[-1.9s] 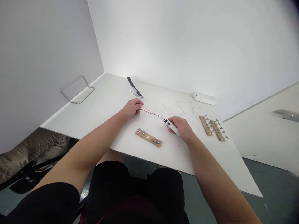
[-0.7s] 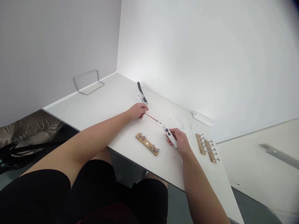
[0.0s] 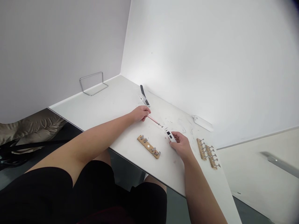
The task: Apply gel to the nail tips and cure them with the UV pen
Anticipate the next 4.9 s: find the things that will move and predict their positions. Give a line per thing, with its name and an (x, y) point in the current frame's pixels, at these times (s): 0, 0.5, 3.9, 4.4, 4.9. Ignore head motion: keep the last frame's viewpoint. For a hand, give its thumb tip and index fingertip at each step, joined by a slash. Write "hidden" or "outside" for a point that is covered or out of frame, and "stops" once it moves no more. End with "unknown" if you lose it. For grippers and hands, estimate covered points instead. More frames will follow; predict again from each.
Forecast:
small metal nail tip stand: (161, 126) (162, 126) (161, 123) (162, 122) (161, 118)

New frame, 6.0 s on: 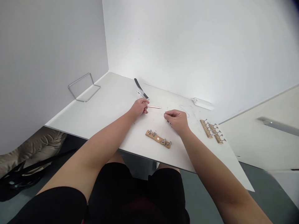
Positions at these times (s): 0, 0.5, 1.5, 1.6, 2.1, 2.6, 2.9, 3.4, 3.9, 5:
small metal nail tip stand: (164, 141) (164, 141) (164, 141) (164, 141) (164, 141) (164, 141) (164, 141) (161, 137) (161, 137) (167, 135)
right hand: (165, 115)/(165, 115) (162, 135)/(161, 142) (161, 138)/(156, 131) (161, 138)/(157, 132) (166, 143)/(161, 131) (164, 140)/(160, 134) (165, 140)/(162, 132) (164, 140)/(164, 130) (164, 139)/(165, 130) (167, 136)/(172, 129)

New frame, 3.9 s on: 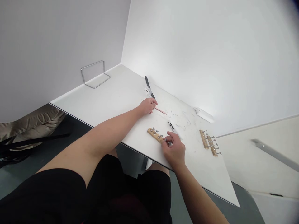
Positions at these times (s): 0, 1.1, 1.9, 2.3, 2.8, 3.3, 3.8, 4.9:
white UV pen: (173, 128) (173, 128) (173, 128) (173, 128) (174, 128) (188, 127) (187, 127) (187, 132)
small metal nail tip stand: (163, 138) (169, 138) (174, 111) (175, 111) (174, 111) (174, 112) (173, 116) (169, 119)
left hand: (155, 107)/(156, 105) (155, 107)/(156, 105) (158, 106)/(158, 105) (159, 107)/(159, 107) (158, 106)/(158, 106) (161, 106)/(158, 106) (162, 109)/(159, 108) (160, 109)/(159, 109)
right hand: (165, 141)/(168, 133) (169, 139)/(176, 132) (173, 112)/(176, 111) (175, 112)/(178, 110) (174, 129)/(177, 125) (186, 127)/(185, 124) (185, 127)/(182, 126) (191, 125)/(179, 127)

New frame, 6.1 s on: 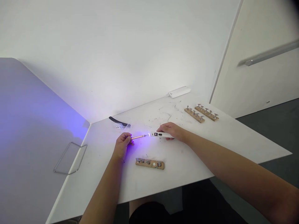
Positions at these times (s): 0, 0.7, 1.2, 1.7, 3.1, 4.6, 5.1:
right hand: (159, 125)/(157, 133) (158, 127)/(157, 133) (158, 126)/(157, 133) (158, 126)/(157, 133) (158, 127)/(157, 133) (166, 140)/(157, 135) (164, 140)/(158, 135)

